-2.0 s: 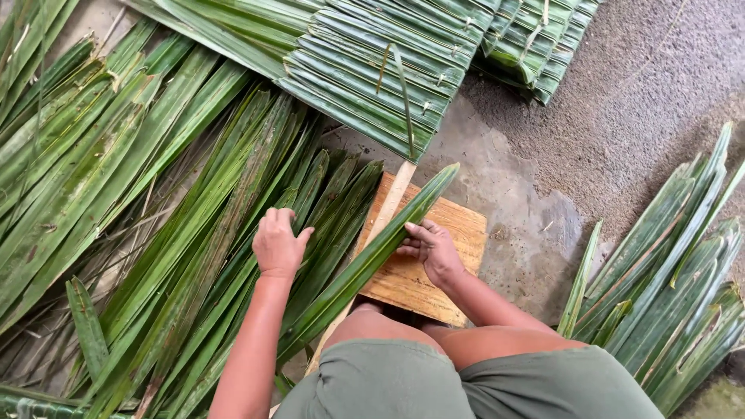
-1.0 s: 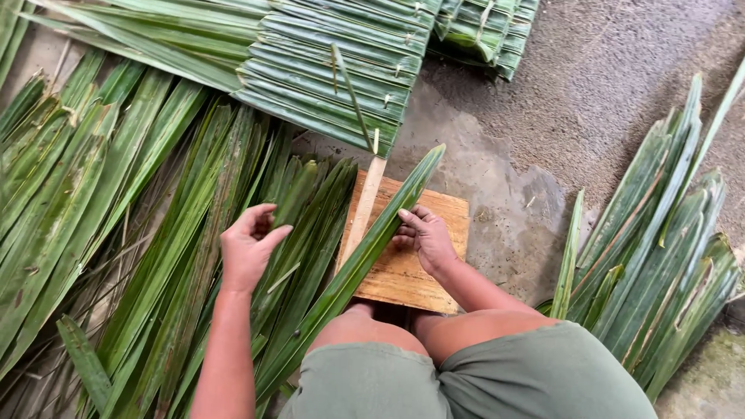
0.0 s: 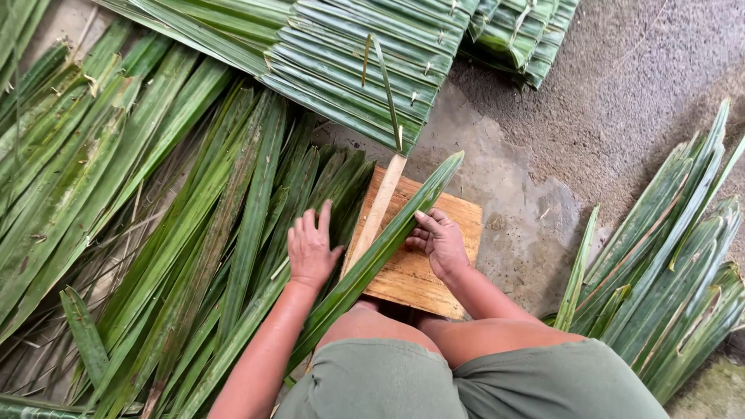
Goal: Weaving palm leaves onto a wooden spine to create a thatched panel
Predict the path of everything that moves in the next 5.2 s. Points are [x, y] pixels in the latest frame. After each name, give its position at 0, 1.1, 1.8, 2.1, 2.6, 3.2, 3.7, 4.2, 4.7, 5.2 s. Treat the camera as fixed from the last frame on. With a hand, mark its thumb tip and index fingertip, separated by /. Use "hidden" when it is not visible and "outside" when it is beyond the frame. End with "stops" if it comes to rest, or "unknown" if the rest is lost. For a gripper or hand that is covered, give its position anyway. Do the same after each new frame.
long green palm leaf: [362, 271] [351, 286] [502, 156] [440, 51] [431, 208] [420, 204] [419, 207] [417, 208] [430, 186] [435, 187]
long green palm leaf: hidden [228, 219] [493, 135] [373, 173] [427, 240] [416, 232] [414, 234] [412, 234] [428, 208] [434, 210]
left hand: [338, 249]/[327, 201] [209, 180]/[234, 187] [489, 238]/[479, 185] [299, 195]/[179, 136] [398, 205]/[381, 183] [389, 197]/[378, 183] [389, 199]/[375, 180] [388, 197]/[371, 179] [377, 153]/[362, 144] [385, 154]/[371, 144]
right hand: [417, 213]/[419, 216] [423, 214]/[422, 211] [463, 260]/[484, 131] [559, 267]/[535, 242] [425, 218]/[426, 199] [408, 218]/[409, 207] [410, 219]/[412, 209] [410, 220]/[415, 209] [400, 197]/[404, 182] [407, 195]/[407, 175]

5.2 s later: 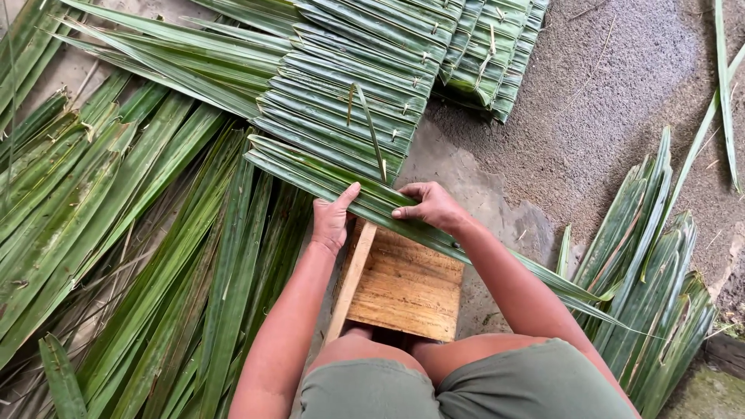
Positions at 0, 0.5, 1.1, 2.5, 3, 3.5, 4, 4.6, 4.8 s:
long green palm leaf: [413, 209] [414, 207] [417, 206] [414, 213] [413, 210] [410, 207] [408, 206] [362, 188] [353, 186]
long green palm leaf: [413, 230] [413, 227] [417, 227] [410, 229] [409, 227] [401, 220] [399, 221] [353, 206] [346, 202]
left hand: [365, 181]/[352, 173] [360, 177]/[349, 171] [382, 187]/[367, 180] [372, 192]/[353, 179] [373, 190]/[355, 179] [373, 188]/[356, 180] [375, 187]/[358, 177] [370, 185]/[356, 178] [369, 184]/[356, 178]
right hand: [388, 218]/[387, 200] [383, 215]/[387, 200] [383, 215]/[386, 200] [453, 247]/[454, 236] [483, 209]/[484, 206] [407, 236]/[408, 205] [389, 235]/[402, 206] [366, 193]/[378, 199] [362, 191]/[369, 194]

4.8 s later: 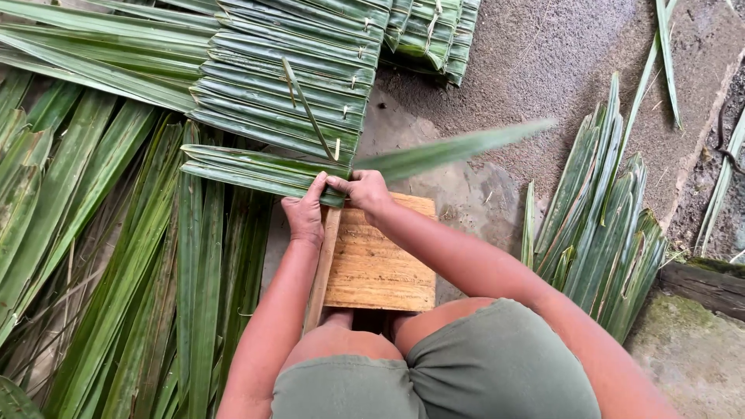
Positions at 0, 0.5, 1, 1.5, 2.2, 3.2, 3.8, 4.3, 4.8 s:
long green palm leaf: [314, 173] [293, 169] [223, 156] [214, 173] [210, 172] [209, 174] [210, 173] [211, 156] [212, 142]
long green palm leaf: [309, 192] [287, 191] [224, 181] [214, 194] [209, 193] [208, 195] [209, 194] [210, 179] [210, 163]
left hand: [329, 170]/[316, 165] [310, 176]/[322, 192] [196, 182]/[188, 190] [302, 167]/[293, 175] [310, 164]/[297, 173] [314, 165]/[302, 173] [310, 162]/[299, 174] [312, 155]/[299, 163] [314, 144]/[308, 156]
right hand: [324, 178]/[332, 179] [328, 180]/[332, 176] [327, 181]/[331, 177] [322, 185]/[327, 180] [326, 168]/[328, 170] [331, 166]/[333, 167] [344, 188]/[341, 192] [348, 174]/[340, 178] [349, 168]/[343, 174]

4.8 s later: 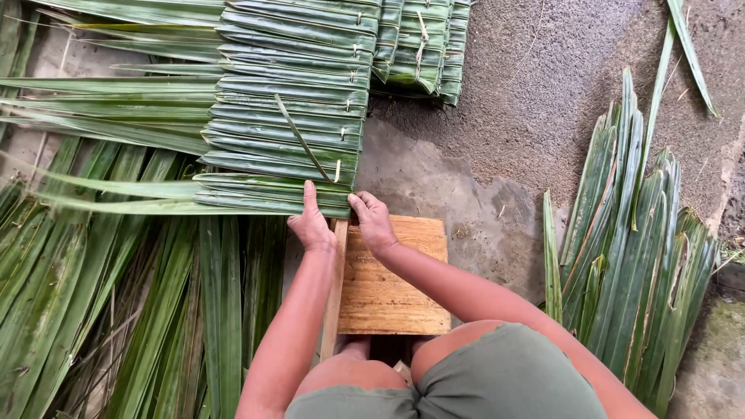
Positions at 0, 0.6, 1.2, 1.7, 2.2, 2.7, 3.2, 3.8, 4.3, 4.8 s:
long green palm leaf: [221, 183] [224, 179] [224, 176] [220, 176] [221, 169] [217, 166] [208, 172] [209, 170] [219, 171] [218, 171]
long green palm leaf: [221, 201] [224, 196] [224, 194] [220, 194] [220, 188] [215, 185] [207, 189] [206, 189] [216, 188] [215, 187]
thin stitching strip: [302, 139] [302, 139] [302, 139] [302, 139] [302, 139] [302, 139] [284, 144] [331, 168] [339, 201] [334, 210]
left hand: [311, 175]/[309, 185] [315, 172]/[314, 187] [310, 173]/[312, 190] [312, 167]/[314, 187] [313, 166]/[313, 180] [335, 165]/[326, 173] [335, 160]/[324, 169] [325, 170]/[318, 178] [321, 161]/[317, 175] [321, 158]/[317, 169]
right hand: [351, 192]/[346, 198] [355, 185]/[349, 195] [343, 213]/[348, 199] [358, 187]/[357, 185] [328, 177]/[334, 173] [330, 175]/[337, 174] [292, 135]/[297, 125] [356, 143]/[361, 145] [338, 166]/[343, 167] [341, 172]/[344, 170]

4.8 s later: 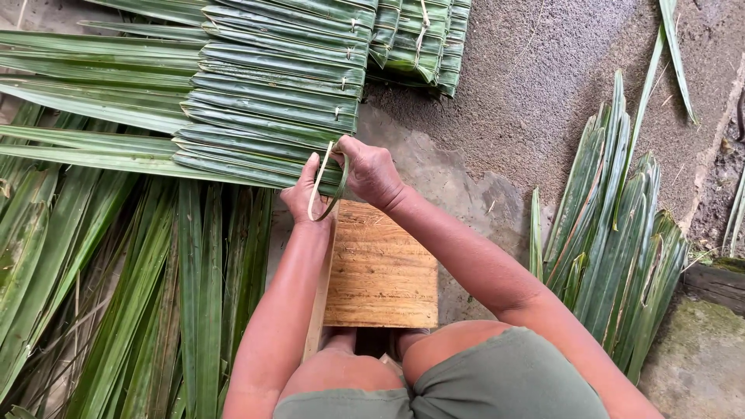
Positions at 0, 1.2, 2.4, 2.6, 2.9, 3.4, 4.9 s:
long green palm leaf: [200, 149] [189, 135] [200, 138] [195, 138] [192, 140] [193, 141] [172, 139]
long green palm leaf: [197, 166] [183, 153] [195, 154] [190, 154] [187, 156] [189, 157] [172, 158]
thin stitching strip: [338, 194] [285, 117] [297, 171] [300, 171] [302, 172] [305, 169] [294, 145]
left hand: [313, 141]/[307, 152] [302, 141]/[294, 148] [322, 134]/[312, 163] [313, 141]/[303, 151] [311, 143]/[300, 150] [311, 146]/[297, 149] [287, 145]/[279, 156]
right hand: [333, 156]/[336, 155] [306, 156]/[310, 148] [320, 170]/[330, 173] [317, 168]/[324, 175] [316, 172]/[321, 178] [331, 176]/[333, 177] [328, 32]/[315, 25]

